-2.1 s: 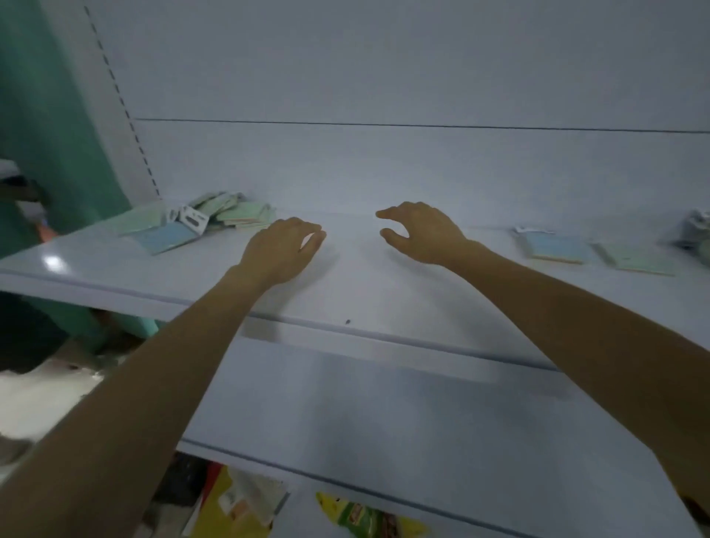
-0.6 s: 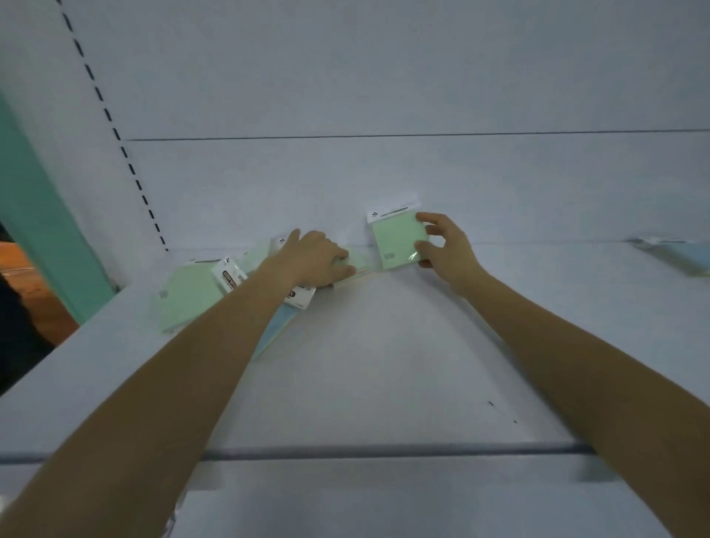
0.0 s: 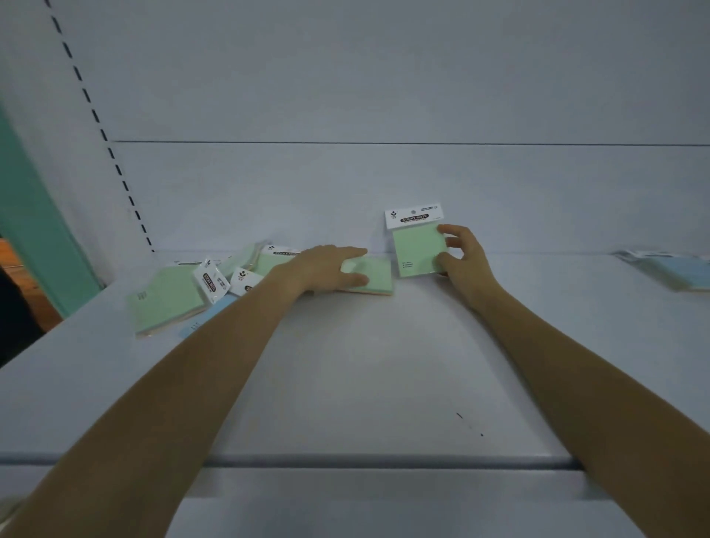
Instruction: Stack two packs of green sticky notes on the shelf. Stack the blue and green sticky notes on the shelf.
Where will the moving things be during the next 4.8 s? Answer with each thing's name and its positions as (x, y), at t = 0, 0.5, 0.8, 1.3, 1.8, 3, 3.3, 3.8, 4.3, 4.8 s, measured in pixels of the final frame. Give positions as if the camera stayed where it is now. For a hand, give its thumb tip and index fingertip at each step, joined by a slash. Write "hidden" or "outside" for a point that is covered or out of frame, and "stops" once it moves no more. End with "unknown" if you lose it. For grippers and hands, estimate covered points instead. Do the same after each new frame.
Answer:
green sticky note pack: (419, 245) (415, 250) (420, 248) (664, 282) outside outside hidden hidden hidden hidden
green sticky note pack: (367, 274) (358, 262) (360, 256) (527, 255) outside outside outside outside stops
left hand: (366, 278)/(362, 248) (350, 271)/(349, 240) (345, 271)/(353, 232) (520, 271)/(510, 228) outside outside outside outside (697, 257)/(665, 237) (492, 292)/(472, 272)
right hand: (442, 259)/(436, 231) (443, 263)/(434, 228) (448, 259)/(443, 226) (677, 301)/(674, 253) outside outside outside outside outside (548, 275)/(525, 246)

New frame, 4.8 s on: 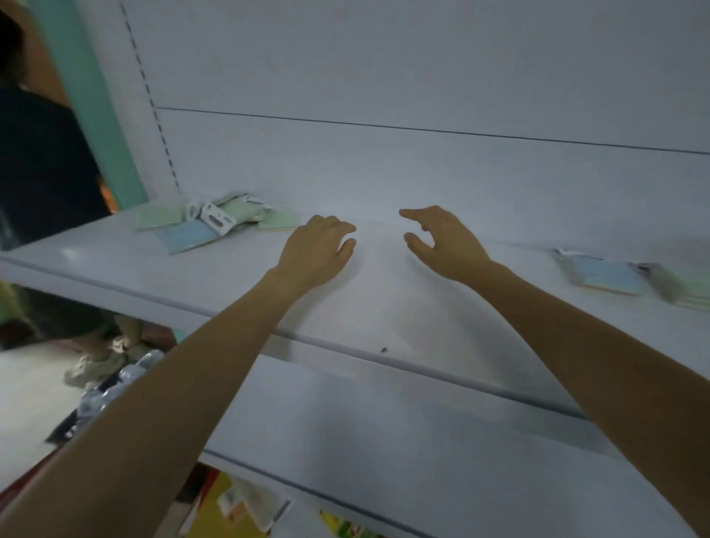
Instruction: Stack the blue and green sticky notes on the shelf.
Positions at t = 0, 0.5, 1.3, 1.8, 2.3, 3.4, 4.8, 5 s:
green sticky note pack: (278, 220) (278, 220) (284, 224) (281, 214) (276, 202) (693, 310) outside outside
blue sticky note pack: (189, 233) (189, 233) (189, 233) (196, 235) (202, 222) (573, 262) (607, 269) (604, 267)
left hand: (351, 237)/(352, 224) (211, 200)/(214, 193) (205, 207)/(216, 201) (192, 238)/(207, 219) (183, 223)/(207, 198) (543, 278)/(553, 234) (589, 254)/(577, 248) (548, 253)/(537, 244)
right hand: (407, 234)/(401, 211) (270, 212)/(277, 193) (273, 231)/(294, 210) (284, 229)/(289, 205) (294, 220)/(291, 187) outside outside outside

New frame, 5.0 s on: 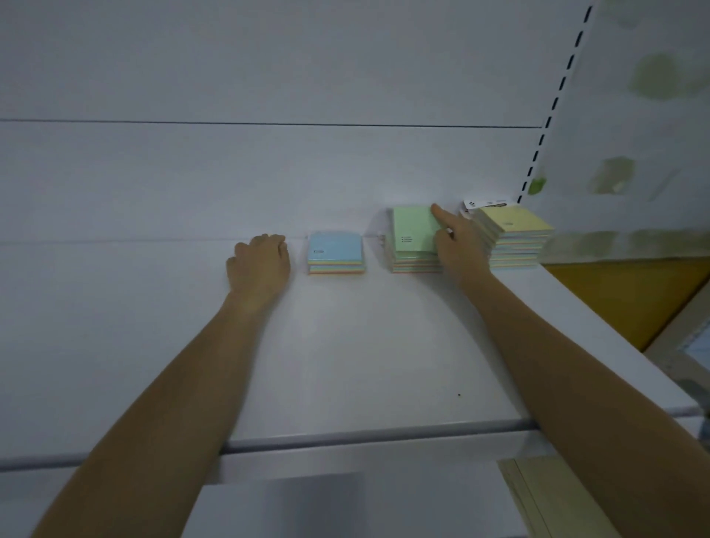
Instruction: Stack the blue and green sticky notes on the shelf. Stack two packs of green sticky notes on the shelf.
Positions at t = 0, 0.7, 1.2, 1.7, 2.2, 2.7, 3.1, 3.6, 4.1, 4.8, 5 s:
green sticky note pack: (416, 228) (405, 240) stops
green sticky note pack: outside outside outside outside outside outside outside outside outside (339, 362) (419, 319)
green sticky note pack: hidden hidden hidden hidden outside outside outside outside outside (236, 282) (309, 252)
left hand: (278, 244)/(277, 234) (300, 266)/(283, 251) (126, 259)/(138, 237) outside outside outside outside outside outside (208, 282)/(225, 236) (284, 247)/(298, 206)
right hand: (445, 232)/(435, 209) (417, 224)/(414, 211) (207, 254)/(207, 218) outside outside outside outside outside outside (394, 409)/(395, 331) (472, 354)/(474, 288)

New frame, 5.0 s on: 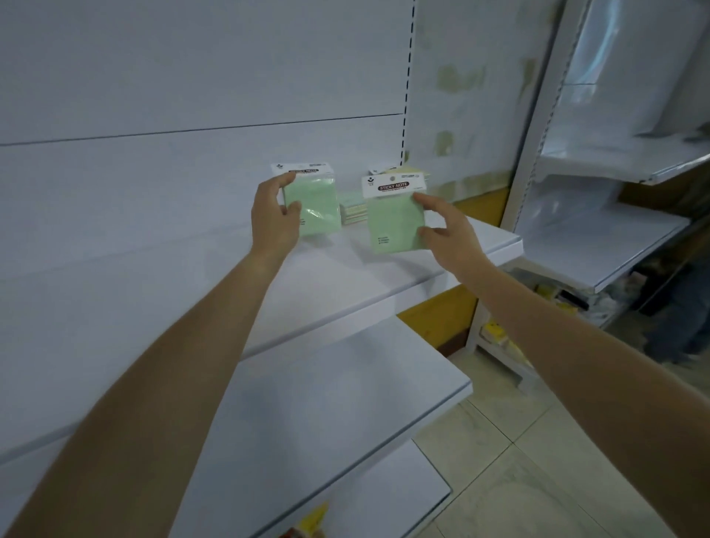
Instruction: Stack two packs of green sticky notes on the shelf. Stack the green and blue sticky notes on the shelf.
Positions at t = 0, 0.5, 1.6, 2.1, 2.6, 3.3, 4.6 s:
green sticky note pack: (395, 219) (359, 172) (353, 188) hidden hidden hidden hidden
green sticky note pack: (311, 203) (302, 184) (329, 177) (352, 185) stops
left hand: (291, 204)/(291, 175) (287, 186)/(281, 165) (316, 171)/(302, 161) (335, 185)/(336, 195) (329, 175)/(302, 181) outside outside
right hand: (426, 228)/(416, 194) (379, 182)/(371, 157) (363, 184)/(357, 172) (372, 187)/(356, 171) (355, 186)/(349, 172) (58, 336)/(30, 291) outside

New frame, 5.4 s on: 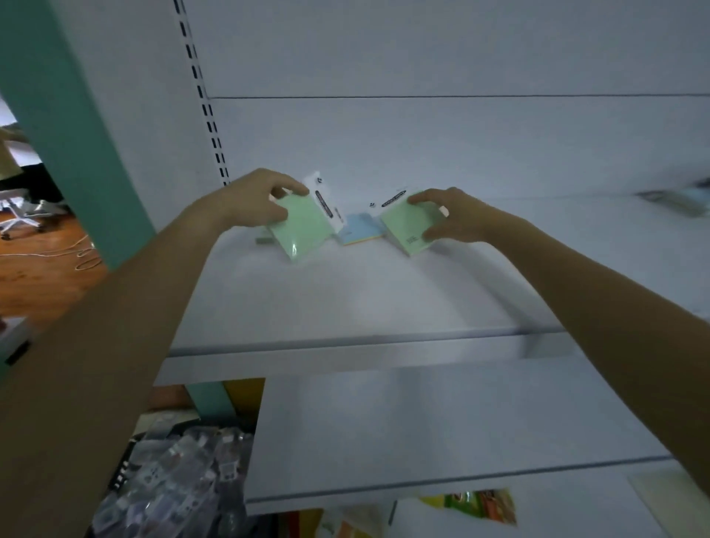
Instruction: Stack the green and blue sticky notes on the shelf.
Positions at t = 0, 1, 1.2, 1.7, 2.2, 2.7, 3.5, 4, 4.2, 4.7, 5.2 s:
green sticky note pack: (410, 223) outside outside outside outside outside hidden hidden hidden hidden hidden
green sticky note pack: (303, 223) outside outside outside outside outside outside stops
left hand: (282, 213)/(308, 190) (697, 216)/(689, 177) outside outside outside/(703, 153) outside outside (707, 196)/(674, 185) (638, 221)/(602, 207) (420, 259)/(389, 245) (291, 220)/(272, 208)
right hand: (425, 235)/(410, 201) outside outside outside outside outside outside outside (699, 205)/(672, 165) (475, 252)/(448, 215) (351, 227)/(348, 199)

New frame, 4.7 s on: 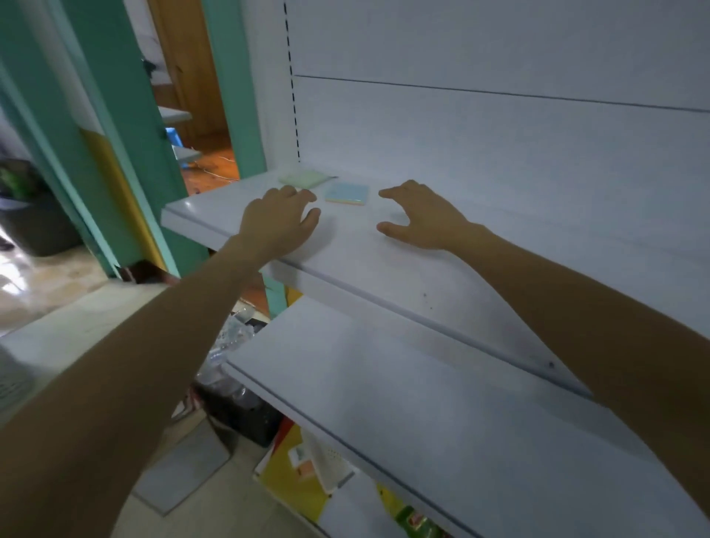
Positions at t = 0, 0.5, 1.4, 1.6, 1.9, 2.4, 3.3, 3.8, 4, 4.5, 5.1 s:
blue sticky note pack: (347, 193) (347, 193) (358, 191) (366, 187) (422, 179) outside outside outside outside stops
green sticky note pack: (305, 179) (305, 179) (304, 179) (309, 168) (342, 154) (565, 206) outside outside outside outside outside
left hand: (315, 206)/(310, 193) (288, 166)/(288, 157) (290, 168)/(309, 164) (294, 166)/(310, 153) (326, 161)/(338, 139) (534, 216)/(557, 181) (695, 236)/(699, 199) outside outside outside outside
right hand: (378, 224)/(382, 191) (331, 186)/(354, 169) (350, 193)/(362, 173) (369, 182)/(369, 161) (422, 180)/(430, 151) outside outside outside outside outside outside

